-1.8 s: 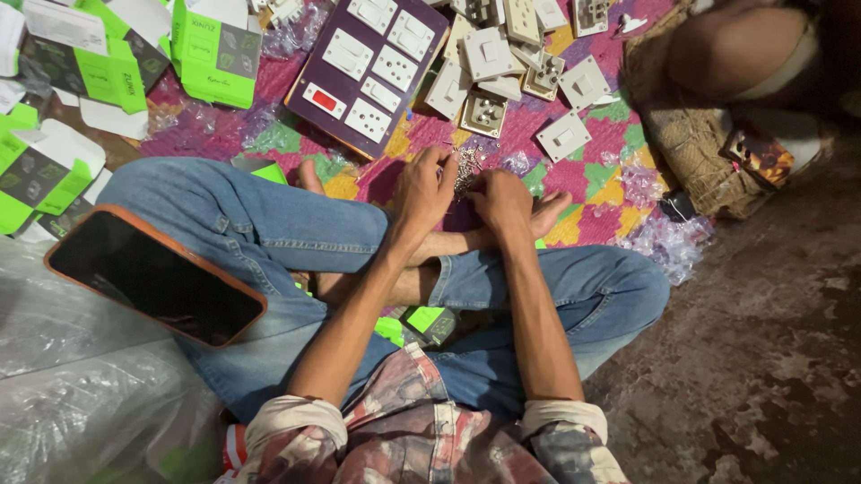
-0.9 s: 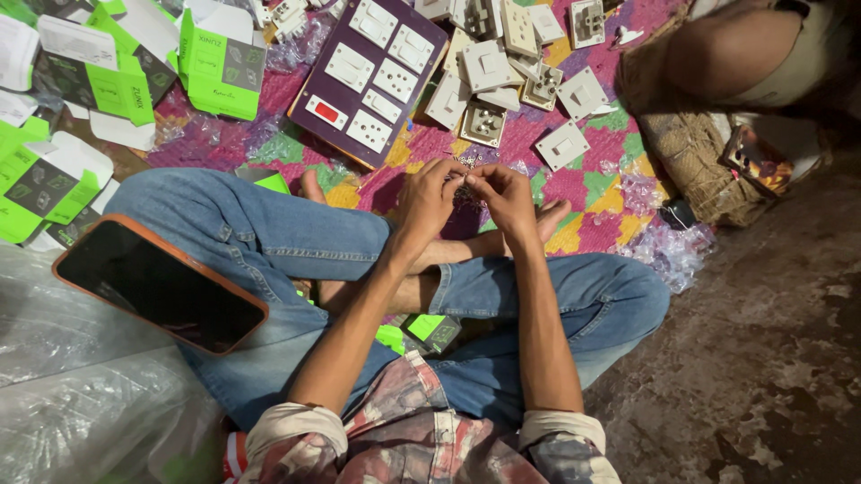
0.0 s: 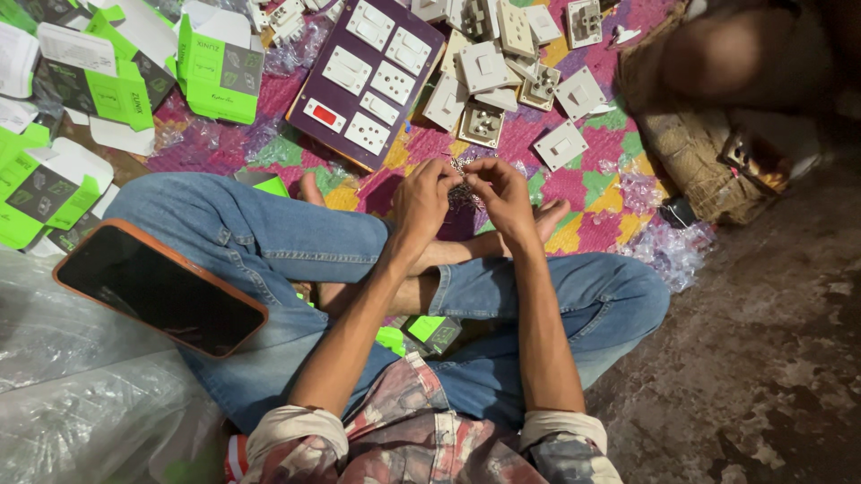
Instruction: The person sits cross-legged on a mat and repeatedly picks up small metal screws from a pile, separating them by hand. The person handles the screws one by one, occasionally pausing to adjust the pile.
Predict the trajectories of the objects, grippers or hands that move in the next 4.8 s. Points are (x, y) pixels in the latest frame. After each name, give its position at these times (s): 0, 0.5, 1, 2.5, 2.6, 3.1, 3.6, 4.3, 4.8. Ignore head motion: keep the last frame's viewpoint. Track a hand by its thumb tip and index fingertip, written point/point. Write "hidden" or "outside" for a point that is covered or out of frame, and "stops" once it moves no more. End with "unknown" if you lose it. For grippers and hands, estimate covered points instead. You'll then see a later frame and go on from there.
left hand: (454, 176)/(449, 175) (452, 175)/(449, 175) (454, 176)/(448, 175) (450, 165)/(447, 185) (450, 166)/(448, 187) (447, 161)/(444, 181) (448, 167)/(444, 179) (421, 150)/(425, 168) (402, 150)/(413, 173)
right hand: (471, 178)/(469, 171) (468, 175)/(466, 172) (466, 177)/(462, 174) (460, 183)/(458, 179) (459, 182)/(457, 179) (454, 183)/(455, 177) (456, 181)/(456, 176) (467, 183)/(474, 178) (448, 232)/(468, 216)

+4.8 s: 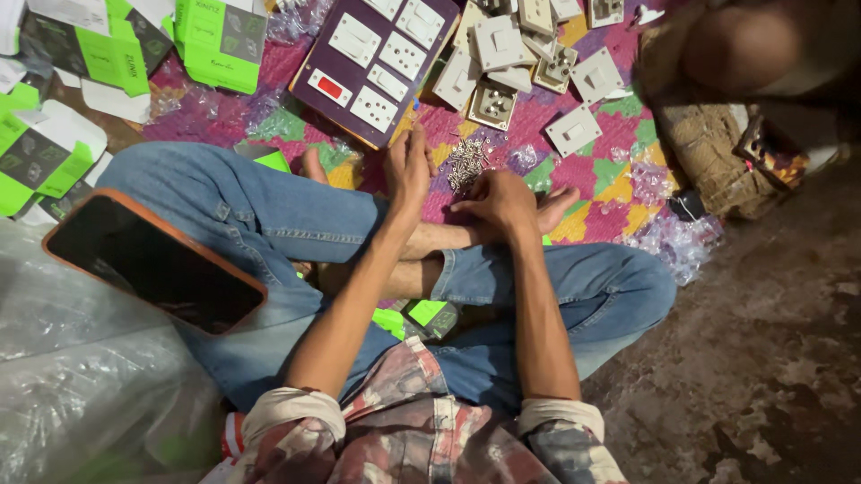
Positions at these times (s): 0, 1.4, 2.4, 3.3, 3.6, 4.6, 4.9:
left hand: (417, 126)/(427, 150) (421, 126)/(430, 155) (465, 161)/(464, 151) (455, 155)/(459, 152) (456, 160)/(460, 154) stops
right hand: (458, 213)/(479, 198) (455, 191)/(463, 180) (479, 157)/(478, 156) (474, 158)/(471, 156) (478, 156)/(471, 152) (471, 162)/(468, 158) (478, 159)/(473, 150)

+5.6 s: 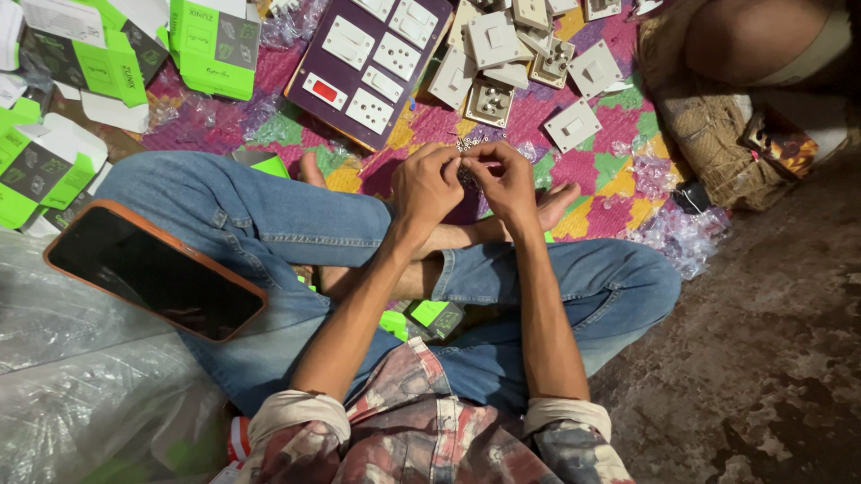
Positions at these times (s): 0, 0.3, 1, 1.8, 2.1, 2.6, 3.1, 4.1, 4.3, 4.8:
small metal screw: (461, 157) (462, 153) (463, 156) (480, 133) (485, 139) (484, 171) (477, 183) (478, 181) stops
left hand: (455, 159)/(456, 153) (455, 158)/(455, 152) (455, 155)/(454, 151) (460, 185)/(452, 182) (440, 191)/(429, 174) (478, 189)/(476, 172) (467, 181)/(468, 182) (475, 178)/(470, 186) stops
right hand: (469, 158)/(467, 156) (469, 157)/(469, 151) (470, 155)/(473, 145) (484, 136)/(481, 134) (492, 143)/(489, 138) (491, 175)/(485, 174) (484, 185)/(487, 178) stops

